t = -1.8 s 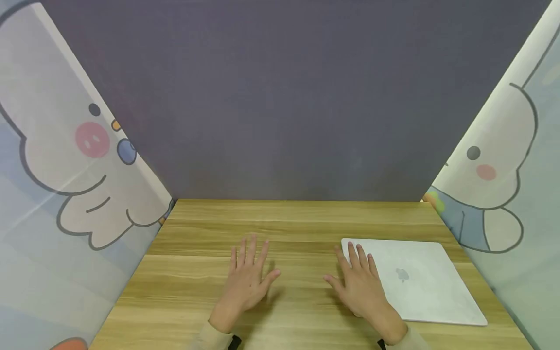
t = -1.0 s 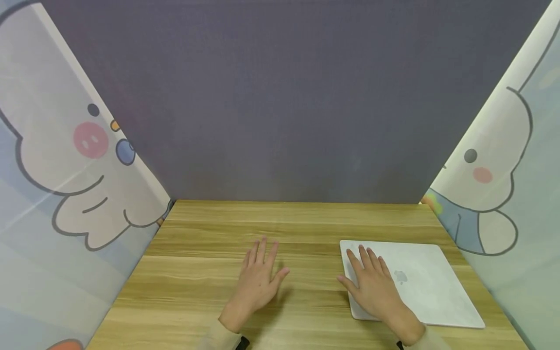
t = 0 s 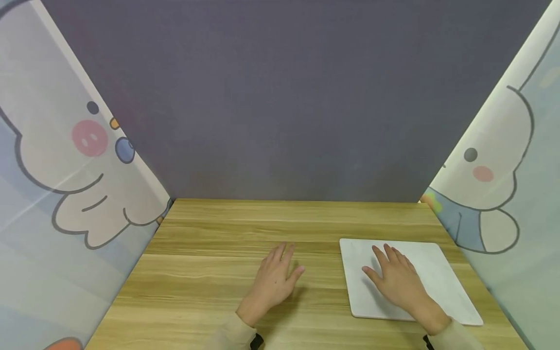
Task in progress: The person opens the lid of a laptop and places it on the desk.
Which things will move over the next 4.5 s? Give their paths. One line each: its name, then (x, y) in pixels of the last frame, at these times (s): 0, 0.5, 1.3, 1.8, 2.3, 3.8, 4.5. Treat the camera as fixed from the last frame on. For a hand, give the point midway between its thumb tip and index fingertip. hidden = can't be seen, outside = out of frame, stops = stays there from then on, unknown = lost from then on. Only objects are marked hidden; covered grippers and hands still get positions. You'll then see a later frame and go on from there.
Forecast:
left hand: (298, 261) (308, 261) (322, 263) (327, 263) (329, 264) (349, 269) (357, 273)
right hand: (372, 263) (389, 260) (419, 253) (431, 253) (441, 256) (451, 269) (449, 269)

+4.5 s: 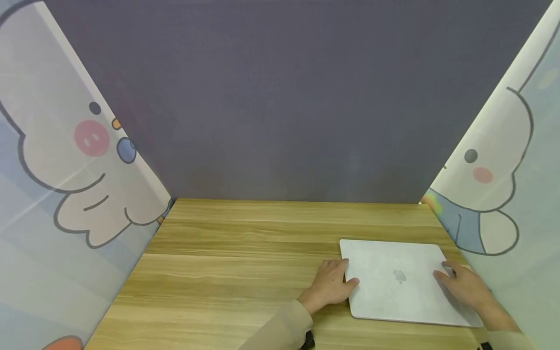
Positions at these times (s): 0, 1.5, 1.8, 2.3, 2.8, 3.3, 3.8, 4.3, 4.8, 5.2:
silver Apple laptop: (403, 279) (403, 279) (403, 280) (403, 279) (402, 280) (395, 279) (385, 270) (375, 262) (365, 255) (354, 257)
left hand: (356, 274) (367, 282) (366, 279) (355, 274) (348, 273) (341, 272) (331, 263) (324, 254) (315, 248) (304, 251)
right hand: (449, 271) (448, 270) (450, 269) (457, 275) (457, 280) (453, 279) (442, 269) (429, 264) (416, 255) (406, 256)

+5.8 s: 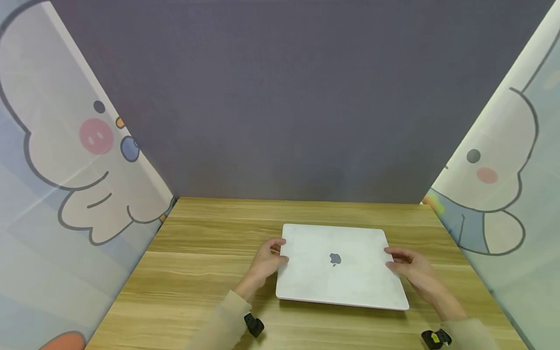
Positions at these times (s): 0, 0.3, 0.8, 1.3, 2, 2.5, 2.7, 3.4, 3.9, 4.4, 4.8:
silver Apple laptop: (337, 263) (330, 264) (315, 264) (310, 266) (309, 268) (309, 268) (309, 271) (310, 276) stops
left hand: (286, 255) (279, 257) (265, 259) (261, 261) (261, 262) (262, 264) (262, 264) (261, 270) (261, 272) (260, 273) (259, 278)
right hand: (390, 262) (382, 262) (366, 263) (359, 265) (357, 267) (357, 268) (356, 271) (358, 275) (357, 276) stops

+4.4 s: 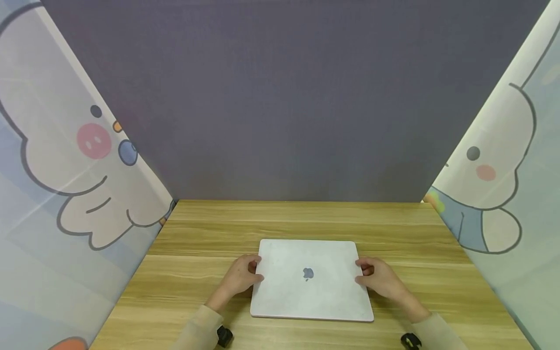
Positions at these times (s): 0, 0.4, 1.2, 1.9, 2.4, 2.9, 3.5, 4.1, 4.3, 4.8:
left hand: (260, 275) (259, 280) (259, 292) (259, 297) unknown
right hand: (359, 279) (359, 281) (337, 297) (324, 312) (318, 313) (321, 316) (323, 314) (325, 310) (326, 307) (326, 298)

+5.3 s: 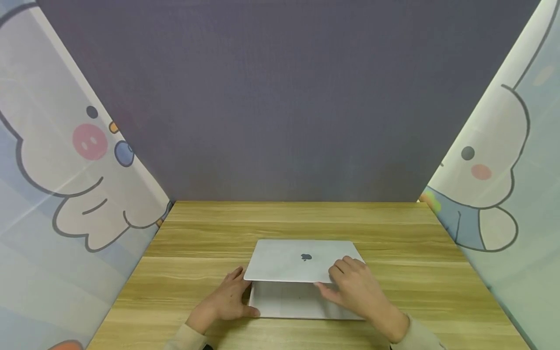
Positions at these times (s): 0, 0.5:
right hand: (328, 287) (333, 276)

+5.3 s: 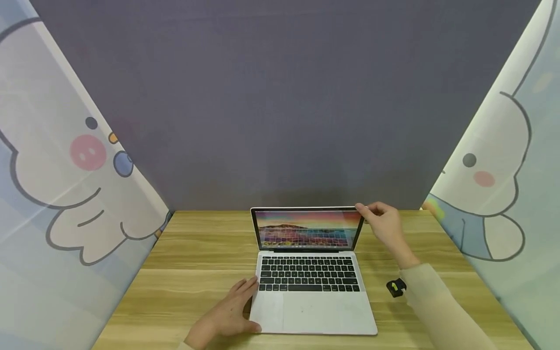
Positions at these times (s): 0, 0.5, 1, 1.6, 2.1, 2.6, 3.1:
right hand: (363, 212) (364, 208) (363, 201) (362, 198) (361, 203) (359, 212) (358, 220)

